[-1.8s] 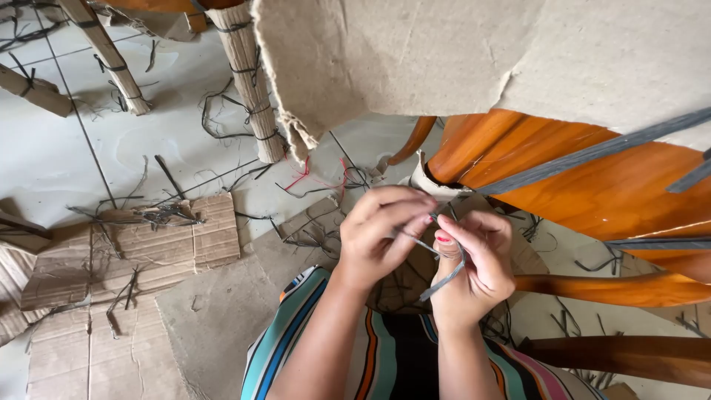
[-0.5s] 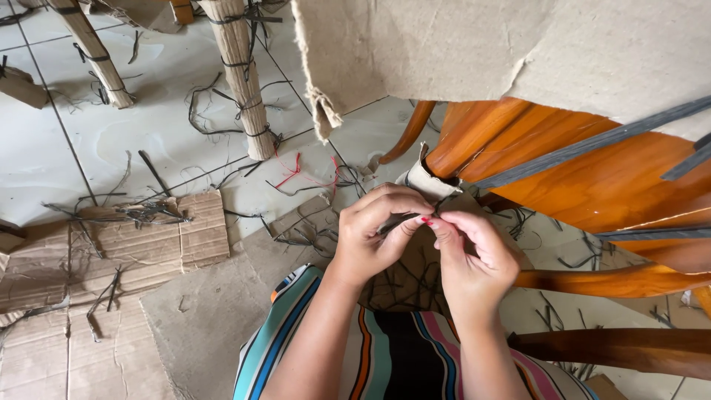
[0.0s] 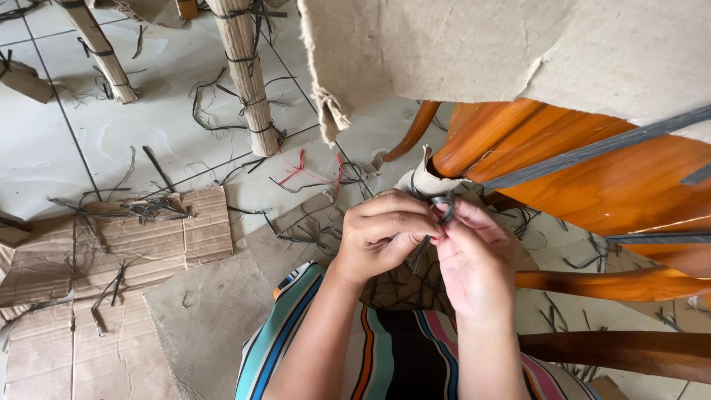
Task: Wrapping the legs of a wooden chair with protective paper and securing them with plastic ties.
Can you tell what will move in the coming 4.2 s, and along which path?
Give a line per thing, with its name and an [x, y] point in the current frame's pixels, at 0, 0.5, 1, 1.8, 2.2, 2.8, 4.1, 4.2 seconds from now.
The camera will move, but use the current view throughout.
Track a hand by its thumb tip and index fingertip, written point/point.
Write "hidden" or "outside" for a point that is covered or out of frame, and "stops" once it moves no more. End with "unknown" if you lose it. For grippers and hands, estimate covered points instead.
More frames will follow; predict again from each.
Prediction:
grey plastic tie: [440, 209] [445, 209] [452, 206] [448, 195] [447, 209] [426, 203] [430, 197] [430, 198]
left hand: [436, 227]/[442, 236] [442, 225]/[445, 230] [412, 206]/[407, 206] [429, 194]/[433, 202] [421, 208]/[432, 210] [428, 195]/[435, 201] [422, 203]/[409, 185] [421, 203]/[411, 190]
right hand: [444, 221]/[440, 206] [453, 210]/[446, 220] [494, 227]/[472, 212] [482, 205]/[460, 214] [439, 232]/[410, 241] [437, 195]/[437, 205] [434, 203]/[429, 208] [436, 203]/[432, 207]

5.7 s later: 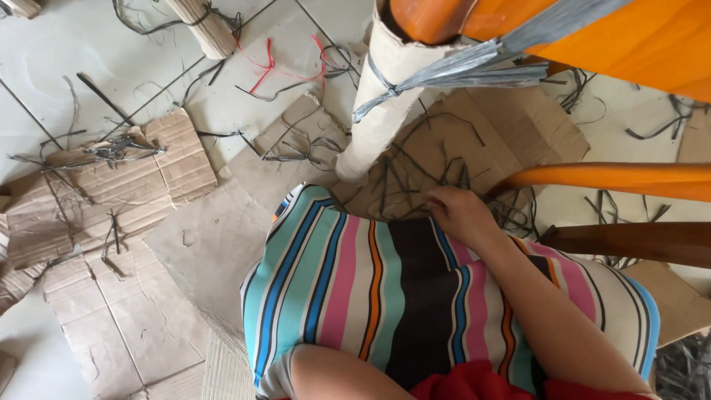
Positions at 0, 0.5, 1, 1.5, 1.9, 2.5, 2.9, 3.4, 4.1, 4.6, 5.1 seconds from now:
grey plastic tie: hidden [403, 199] [463, 140] [518, 137] [458, 164] [434, 149] [423, 91] [334, 95] [401, 132] [395, 159] [380, 158]
left hand: outside [452, 366]/[474, 362] [507, 386]/[481, 368] [474, 277]/[470, 238] [390, 174]/[414, 184] [327, 148]/[342, 153] [316, 76]/[352, 106] [310, 97]/[325, 89] [374, 138]/[364, 144] [379, 148]/[382, 143] [362, 155]/[374, 156]
right hand: [430, 205]/[425, 196] [402, 210]/[408, 209] [455, 173]/[451, 172] [502, 177]/[517, 135] [516, 175]/[588, 146] [504, 159]/[512, 154] [452, 94]/[449, 83] [366, 139]/[397, 111] [404, 126]/[400, 132] [403, 176]/[397, 139] [404, 153]/[408, 147]

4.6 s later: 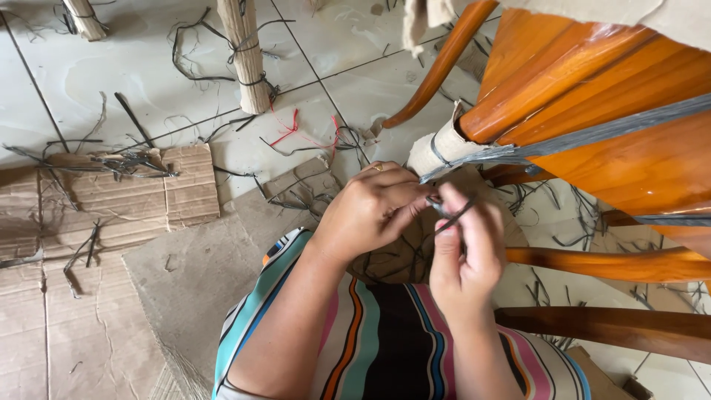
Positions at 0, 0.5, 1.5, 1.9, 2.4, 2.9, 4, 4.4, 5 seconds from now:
grey plastic tie: [442, 207] [424, 207] [447, 197] [440, 205] [411, 188] [419, 191] [442, 205] [445, 198] [433, 197]
left hand: [433, 198]/[433, 196] [427, 198]/[433, 202] [437, 227]/[435, 228] [414, 203]/[413, 223] [375, 153]/[381, 186] [398, 184]/[406, 210] [436, 211]/[441, 204] [436, 205]/[435, 206] [433, 194]/[435, 194]
right hand: [447, 219]/[447, 194] [433, 210]/[435, 207] [447, 204]/[446, 208] [471, 197]/[445, 199] [435, 218]/[428, 226] [438, 192]/[441, 190] [462, 219]/[454, 216] [436, 237]/[429, 227] [435, 194]/[437, 200]

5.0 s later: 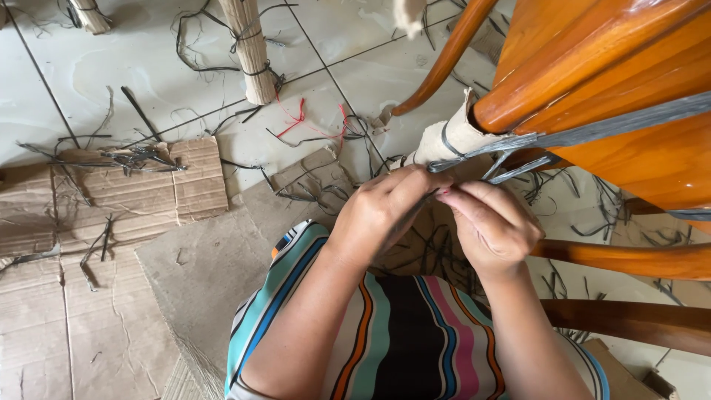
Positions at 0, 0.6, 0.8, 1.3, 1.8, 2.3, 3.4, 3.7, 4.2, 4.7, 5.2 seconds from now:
grey plastic tie: [440, 190] [440, 182] [433, 185] [445, 181] [448, 178] [445, 177] [423, 182] stops
grey plastic tie: hidden hidden hidden hidden hidden hidden hidden hidden hidden [429, 253] [460, 243]
left hand: [440, 187]/[442, 187] [421, 190]/[429, 166] [423, 184]/[425, 166] [430, 180]/[442, 169] [430, 178]/[439, 169] [428, 179]/[443, 169] [386, 210]/[389, 189] [375, 203]/[376, 177] [375, 211]/[367, 191] [393, 199]/[391, 164] [391, 193]/[396, 163]
right hand: [443, 187]/[445, 193] [442, 181]/[441, 181] [439, 189]/[440, 186] [445, 189]/[439, 184] [447, 190]/[436, 185] [444, 190]/[435, 185] [466, 161]/[467, 169] [471, 190]/[477, 172] [411, 261]/[409, 254] [424, 246]/[423, 244] [464, 238]/[462, 222]

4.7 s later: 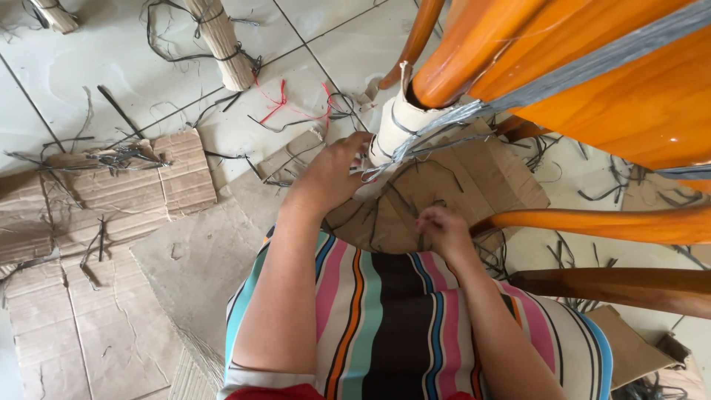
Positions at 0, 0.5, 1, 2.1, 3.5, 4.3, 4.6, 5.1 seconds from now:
grey plastic tie: [423, 231] [452, 219] [442, 207] [386, 145] [345, 133] [350, 160] [402, 180] [412, 183]
left hand: [373, 179]/[370, 142] [373, 172]/[376, 140] [372, 172]/[374, 139] [380, 161]/[377, 118] [316, 133]/[326, 136] [313, 171]/[330, 174] [378, 207]/[394, 217] [438, 206]/[439, 205]
right hand: [418, 224]/[417, 222] [457, 213]/[454, 196] [459, 201]/[458, 206] [427, 153]/[419, 152] [371, 141]/[390, 145] [380, 138]/[402, 140] [383, 154]/[414, 150] [422, 173]/[427, 172]

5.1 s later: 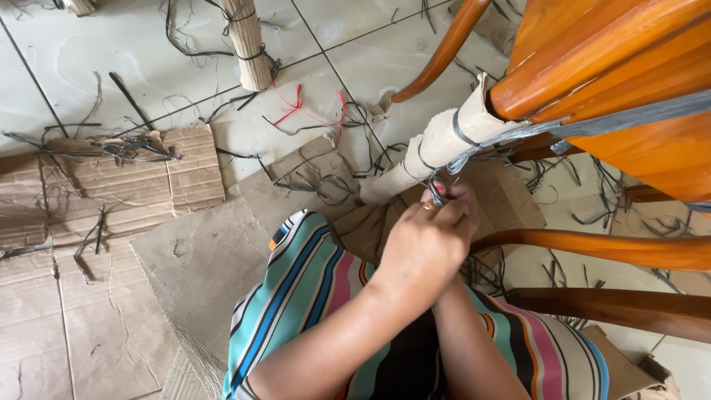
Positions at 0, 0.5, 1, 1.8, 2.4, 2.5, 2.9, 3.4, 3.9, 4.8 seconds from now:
grey plastic tie: [435, 193] [446, 188] [449, 188] [421, 184] [411, 187] [413, 190] [435, 193] [416, 178] [423, 185] [427, 191]
left hand: [463, 218]/[463, 216] [421, 194]/[439, 181] [423, 188]/[440, 181] [426, 187]/[424, 187] [405, 192]/[407, 168] [392, 188]/[391, 169] [434, 193]/[434, 195] [376, 180]/[382, 180] [398, 181]/[385, 197] [427, 187]/[430, 182]
right hand: [445, 185]/[448, 184] [457, 189]/[454, 200] [446, 224]/[442, 219] [443, 189]/[432, 201] [428, 190]/[428, 194] [433, 191]/[432, 196] [445, 190]/[437, 189] [449, 174]/[448, 178] [453, 157]/[452, 156] [440, 204]/[429, 203]

